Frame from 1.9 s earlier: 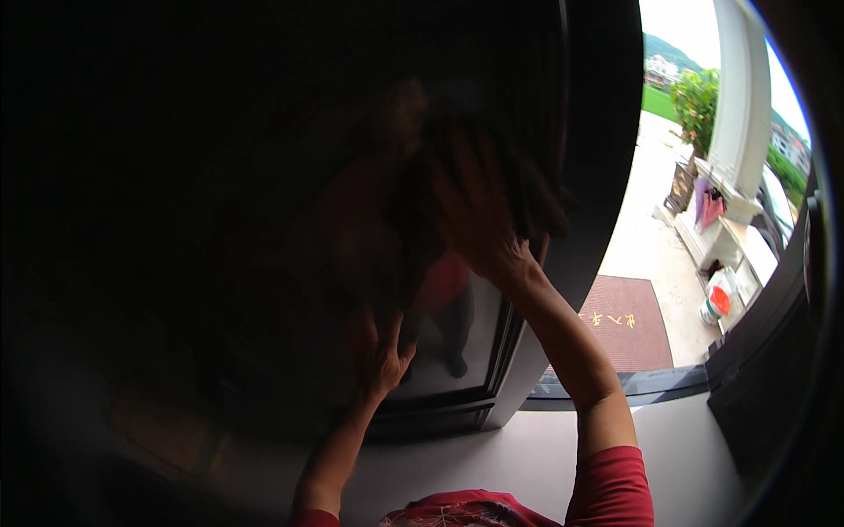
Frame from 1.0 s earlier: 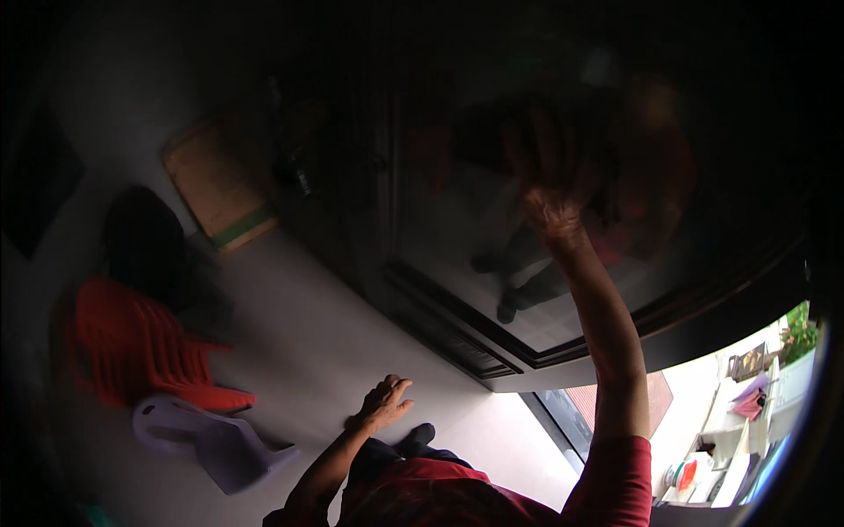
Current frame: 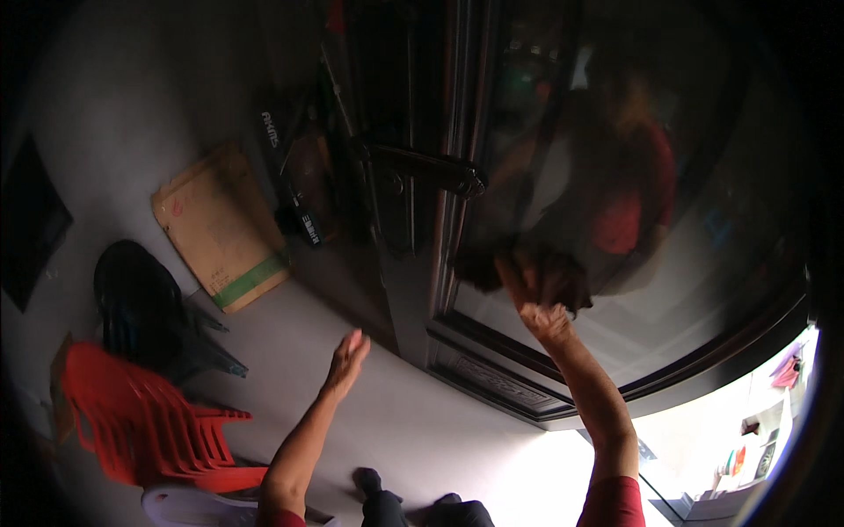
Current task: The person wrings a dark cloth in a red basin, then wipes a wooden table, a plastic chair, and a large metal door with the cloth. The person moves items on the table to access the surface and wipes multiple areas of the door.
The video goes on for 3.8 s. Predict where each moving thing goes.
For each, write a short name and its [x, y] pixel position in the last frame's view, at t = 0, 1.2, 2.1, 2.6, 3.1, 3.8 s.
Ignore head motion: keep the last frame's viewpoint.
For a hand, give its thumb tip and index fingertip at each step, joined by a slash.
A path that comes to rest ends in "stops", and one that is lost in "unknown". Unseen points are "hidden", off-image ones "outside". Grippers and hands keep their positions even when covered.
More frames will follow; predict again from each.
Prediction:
dark brown cloth: [534, 273] [554, 363] [528, 356] [587, 405] [450, 333] [403, 293]
left hand: [372, 342]/[364, 331] [392, 273]/[396, 257] [370, 262]/[368, 243] [367, 270]/[358, 251] [381, 271]/[377, 250] [363, 269]/[387, 258]
right hand: [523, 274]/[512, 258] [557, 366]/[567, 361] [513, 345]/[511, 332] [585, 384]/[609, 404] [430, 323]/[426, 313] [392, 289]/[378, 277]

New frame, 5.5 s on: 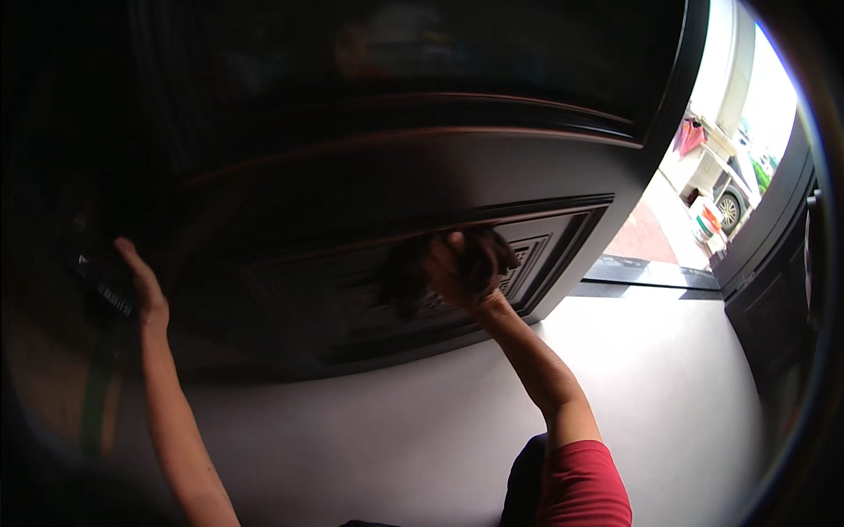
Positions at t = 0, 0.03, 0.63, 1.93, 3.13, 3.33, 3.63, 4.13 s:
dark brown cloth: [448, 267] [458, 263] [525, 243] [537, 254] [488, 316] [408, 343] [325, 357] [493, 275]
left hand: [123, 252]/[116, 242] [120, 255]/[115, 244] [119, 247]/[102, 246] [137, 285]/[111, 247] [135, 269]/[114, 245] [112, 261]/[107, 248] [117, 266]/[108, 246] [110, 289]/[92, 263]
right hand: [431, 263]/[424, 249] [444, 262]/[438, 247] [500, 229]/[541, 222] [529, 239]/[558, 232] [463, 310]/[470, 307] [379, 334]/[386, 330] [328, 365]/[333, 361] [478, 271]/[481, 265]

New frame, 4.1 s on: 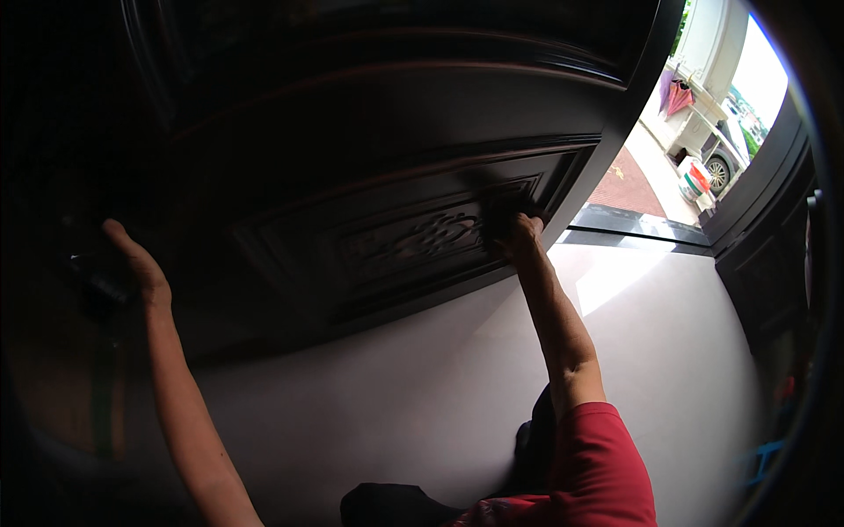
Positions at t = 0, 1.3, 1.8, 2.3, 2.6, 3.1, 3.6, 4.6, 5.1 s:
dark brown cloth: [509, 221] [479, 205] [302, 258] [393, 309] [471, 288] [539, 271] [386, 326] [160, 273] [250, 281]
left hand: [120, 244]/[100, 225] [123, 205]/[116, 196] [122, 206]/[117, 200] [129, 208]/[119, 208] [124, 220]/[101, 219] [115, 228]/[98, 231] [125, 219]/[112, 213] [170, 277]/[165, 265] [236, 292]/[229, 272]
right hand: [494, 217]/[496, 212] [475, 219]/[487, 203] [311, 273]/[299, 264] [377, 327]/[364, 319] [482, 292]/[473, 280] [527, 265]/[524, 263] [374, 322]/[377, 317] [300, 209]/[247, 177] [278, 104]/[249, 46]

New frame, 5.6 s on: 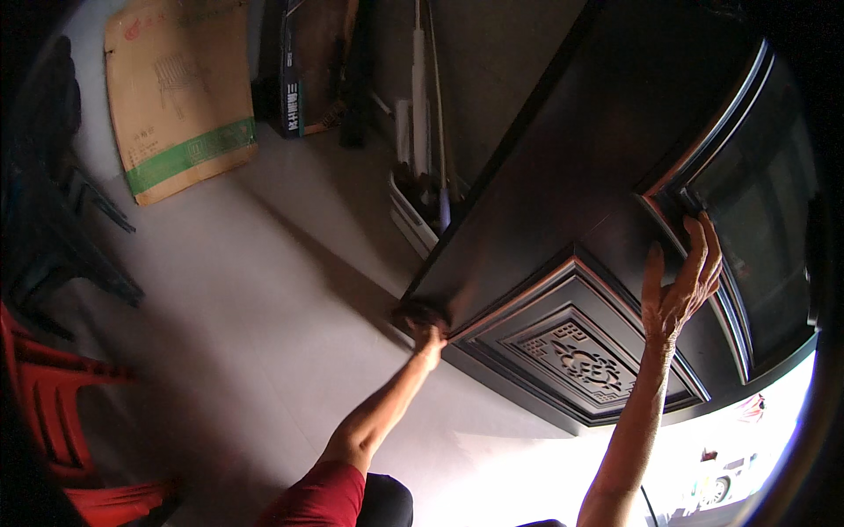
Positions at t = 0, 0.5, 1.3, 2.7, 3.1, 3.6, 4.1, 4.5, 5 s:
dark brown cloth: [419, 316] [530, 241] [687, 374] hidden [758, 382] [759, 389] [672, 426] [732, 403] [619, 442]
left hand: [434, 322]/[423, 312] [544, 273]/[559, 238] [606, 379]/[616, 347] [712, 364]/[735, 339] [687, 381]/[715, 346] [694, 383]/[728, 352] [689, 373]/[728, 347] [694, 372]/[727, 346] [704, 363]/[737, 347]
right hand: [661, 244]/[693, 215] [654, 256]/[685, 222] [668, 374]/[693, 368] unknown

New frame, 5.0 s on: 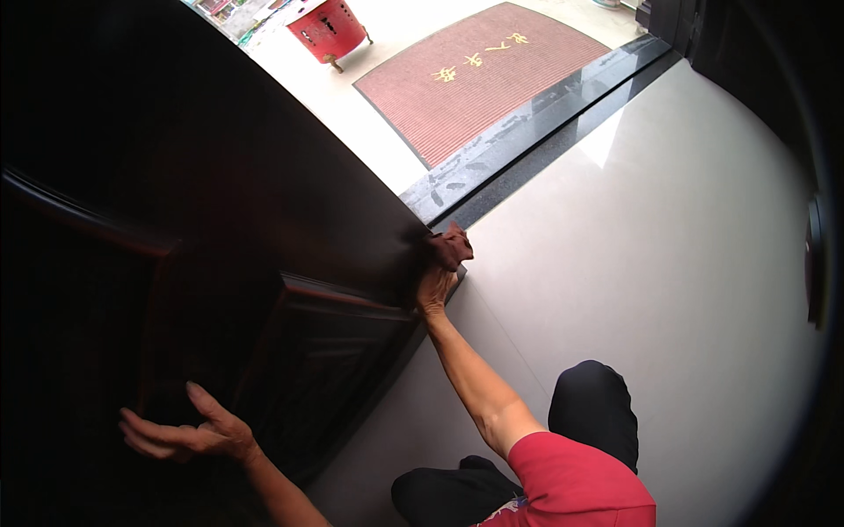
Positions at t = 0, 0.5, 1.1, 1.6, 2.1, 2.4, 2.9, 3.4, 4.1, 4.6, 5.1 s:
dark brown cloth: [447, 249] [459, 260] [403, 268] [454, 257] [420, 333] [415, 256] [308, 92] hidden hidden hidden hidden
left hand: [185, 387]/[129, 410] [183, 389]/[128, 409] [180, 379]/[125, 403] [176, 385]/[124, 406] [181, 381]/[124, 404] [186, 384]/[127, 407] [202, 391]/[140, 410] [267, 427]/[183, 414] unknown
right hand: [432, 253]/[439, 234] [458, 251]/[451, 253] [393, 302]/[413, 269] [443, 267]/[455, 254] [411, 338]/[415, 328] [401, 277]/[421, 251] [268, 174]/[288, 99] unknown

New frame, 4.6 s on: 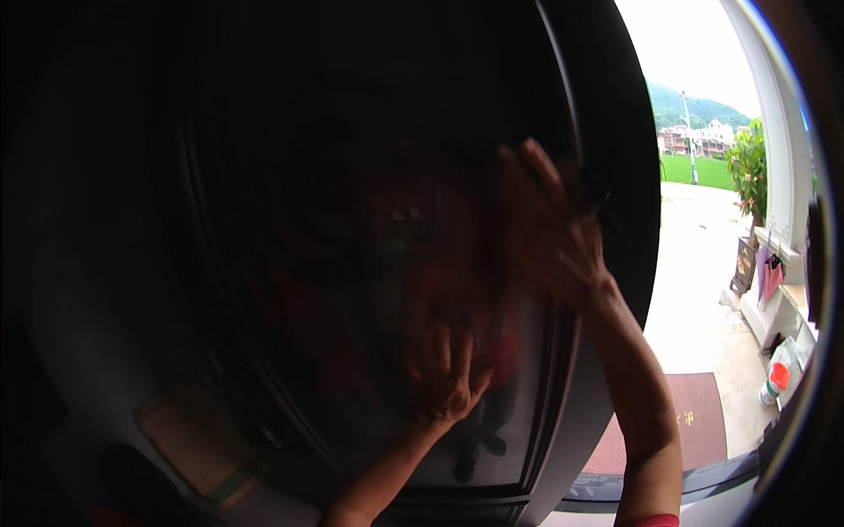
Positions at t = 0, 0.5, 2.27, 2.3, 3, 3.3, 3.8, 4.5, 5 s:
dark brown cloth: [547, 200] [466, 220] [614, 250] [620, 229] [636, 114] [592, 343] [542, 151] [293, 97] [317, 118]
left hand: [490, 370]/[465, 333] [502, 369]/[481, 334] [488, 371]/[456, 333] [487, 372]/[454, 334] [489, 376]/[454, 335] [501, 377]/[464, 335] [270, 382]/[230, 371] [192, 353]/[205, 358] [155, 352]/[175, 354]
right hand: [512, 222]/[506, 179] [424, 262]/[407, 232] [599, 260]/[603, 218] [602, 241]/[609, 199] [598, 117]/[601, 70] [563, 366]/[549, 354] [552, 142]/[532, 85] [304, 129]/[257, 57] [293, 157]/[268, 85]

